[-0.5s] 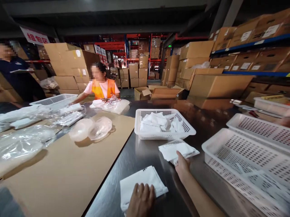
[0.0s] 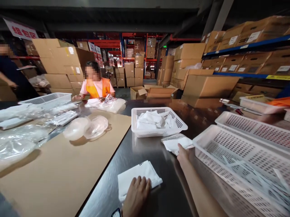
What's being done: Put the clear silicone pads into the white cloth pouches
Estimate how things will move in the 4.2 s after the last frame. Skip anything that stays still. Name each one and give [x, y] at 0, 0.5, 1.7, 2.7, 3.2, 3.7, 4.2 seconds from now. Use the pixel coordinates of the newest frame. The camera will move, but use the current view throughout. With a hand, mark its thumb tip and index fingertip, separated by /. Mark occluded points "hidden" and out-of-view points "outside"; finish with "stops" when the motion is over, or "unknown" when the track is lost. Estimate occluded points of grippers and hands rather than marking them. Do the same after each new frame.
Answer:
stack of white printed pouches: [138, 178] [144, 180] [145, 185] [145, 171] [146, 178] [146, 171] [141, 169]
left hand: [145, 188]/[149, 179] [142, 181]/[147, 172] [128, 181]/[132, 172] [142, 174]/[143, 173] [142, 177]/[144, 168] [143, 177]/[143, 177] [139, 167]/[140, 161]
right hand: [180, 142]/[180, 142] [167, 143]/[175, 135] [155, 153]/[153, 148] [152, 167]/[158, 156] unknown

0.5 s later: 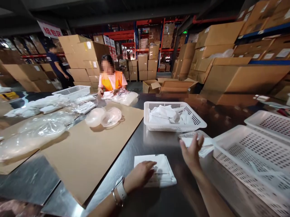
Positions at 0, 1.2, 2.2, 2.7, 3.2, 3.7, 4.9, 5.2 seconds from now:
stack of white printed pouches: [155, 170] [155, 175] [157, 163] [158, 169] [158, 163] [152, 160] [161, 147] [159, 149]
left hand: [153, 171]/[158, 163] [139, 169]/[143, 161] [154, 164]/[155, 164] [154, 167]/[156, 159] [154, 168]/[154, 167] [151, 158]/[152, 153] [157, 158]/[157, 161] [155, 150]/[154, 148]
right hand: [181, 139]/[191, 132] [167, 147]/[165, 143] [164, 160]/[170, 150] unknown

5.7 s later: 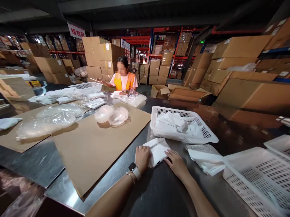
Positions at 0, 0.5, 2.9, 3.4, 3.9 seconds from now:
stack of white printed pouches: [157, 151] [152, 146] hidden [144, 148] [144, 148]
single white cloth pouch: hidden [160, 162] hidden [148, 154] hidden
clear silicone pad: hidden hidden [107, 131] [113, 130] [159, 187]
left hand: [149, 152]/[149, 149] [149, 158]/[151, 160] unknown
right hand: [165, 158]/[164, 152] [170, 157]/[169, 150] [112, 136]/[106, 137] [115, 135]/[116, 136] [168, 197]/[159, 192]

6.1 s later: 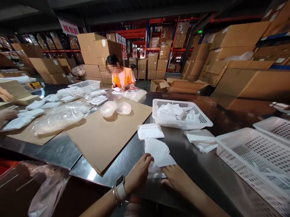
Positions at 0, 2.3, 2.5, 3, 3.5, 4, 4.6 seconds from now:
single white cloth pouch: [159, 157] [158, 168] [157, 169] [164, 165] [166, 149] [166, 176] [166, 177]
left hand: [143, 171]/[155, 162] [143, 176]/[145, 175] [139, 181]/[143, 174] [150, 160]/[156, 164] [154, 155]/[152, 161] [150, 173]/[148, 185] [148, 171]/[150, 182]

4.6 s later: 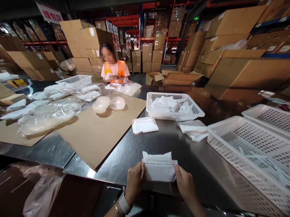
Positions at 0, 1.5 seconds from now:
single white cloth pouch: [159, 167] [159, 156]
left hand: [142, 163]/[144, 172] [147, 164]/[154, 152]
right hand: [175, 164]/[174, 175] [171, 161]/[161, 157]

